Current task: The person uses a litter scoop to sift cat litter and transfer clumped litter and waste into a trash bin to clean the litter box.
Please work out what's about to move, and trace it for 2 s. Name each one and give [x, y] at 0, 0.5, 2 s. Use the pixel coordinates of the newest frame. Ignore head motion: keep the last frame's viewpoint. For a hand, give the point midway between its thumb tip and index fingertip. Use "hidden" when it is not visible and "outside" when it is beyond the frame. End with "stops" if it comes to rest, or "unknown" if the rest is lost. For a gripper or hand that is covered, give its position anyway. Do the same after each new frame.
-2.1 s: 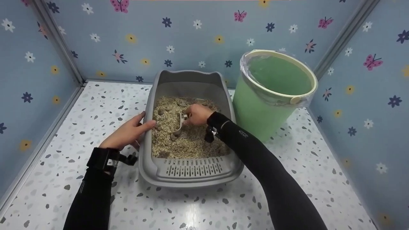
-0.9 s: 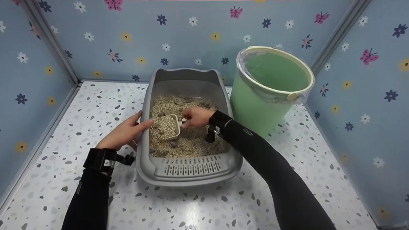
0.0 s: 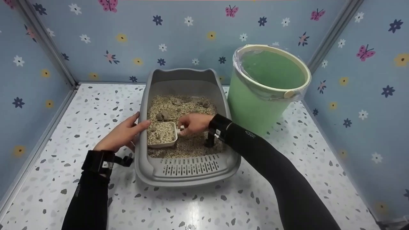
white slotted litter scoop: [162, 134] [162, 133] [179, 100]
right hand: [176, 129] [176, 129] [191, 112]

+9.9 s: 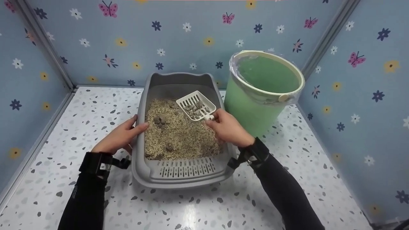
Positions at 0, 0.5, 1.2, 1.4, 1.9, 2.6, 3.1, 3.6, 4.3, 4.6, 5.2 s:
white slotted litter scoop: [196, 106] [198, 103] [204, 92] [207, 86] [231, 59] [258, 57] [256, 63] [259, 61] [250, 55] [207, 92] [197, 145]
bunch of small litter clumps: [195, 109] [197, 106] [202, 97] [206, 91] [229, 63] [258, 61] [255, 68] hidden hidden hidden hidden
right hand: [204, 120] [207, 117] [213, 108] [217, 102] [239, 77] [261, 75] [262, 78] [269, 75] [262, 73] [222, 102] [208, 128]

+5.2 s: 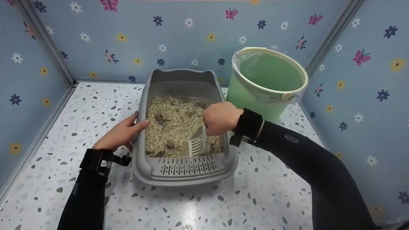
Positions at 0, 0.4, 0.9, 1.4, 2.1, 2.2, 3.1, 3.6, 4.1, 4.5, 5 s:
white slotted litter scoop: [199, 143] [191, 146] [173, 149] [167, 148] [160, 142] [160, 140] [179, 119] [174, 114] [167, 114] [162, 113] [162, 116]
right hand: [209, 125] [200, 133] [181, 147] [178, 144] [181, 135] [182, 133] [193, 112] [182, 105] [173, 108] [174, 108] [177, 113]

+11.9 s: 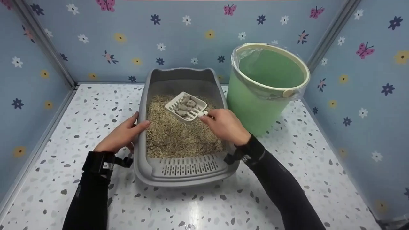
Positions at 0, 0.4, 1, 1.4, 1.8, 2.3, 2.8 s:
white slotted litter scoop: [187, 107] [190, 110] [199, 94] [226, 60] [255, 51] [261, 67] [265, 69]
bunch of larger grey litter clumps: [186, 106] [191, 112] [200, 94] [227, 61] [255, 51] [261, 68] [262, 76]
right hand: [203, 120] [207, 121] [219, 105] [246, 75] [265, 64] [273, 73] [280, 73]

